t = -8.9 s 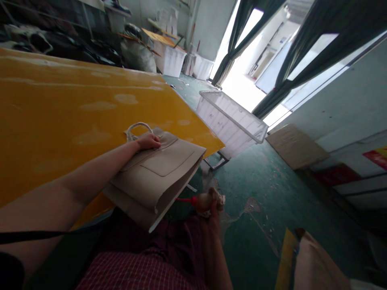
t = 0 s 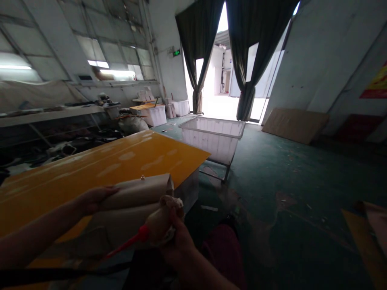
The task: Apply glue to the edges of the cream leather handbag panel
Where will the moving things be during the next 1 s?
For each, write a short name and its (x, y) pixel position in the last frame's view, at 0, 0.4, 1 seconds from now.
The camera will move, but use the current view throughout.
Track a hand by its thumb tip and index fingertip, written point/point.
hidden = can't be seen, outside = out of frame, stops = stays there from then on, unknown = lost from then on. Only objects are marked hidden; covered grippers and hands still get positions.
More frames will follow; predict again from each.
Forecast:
cream leather handbag: hidden (138, 178) (144, 192)
rag-wrapped glue bottle with red nozzle: (157, 226) (205, 200) (208, 186)
right hand: (174, 208)/(163, 208) (216, 195)/(211, 192) (213, 180)/(216, 179)

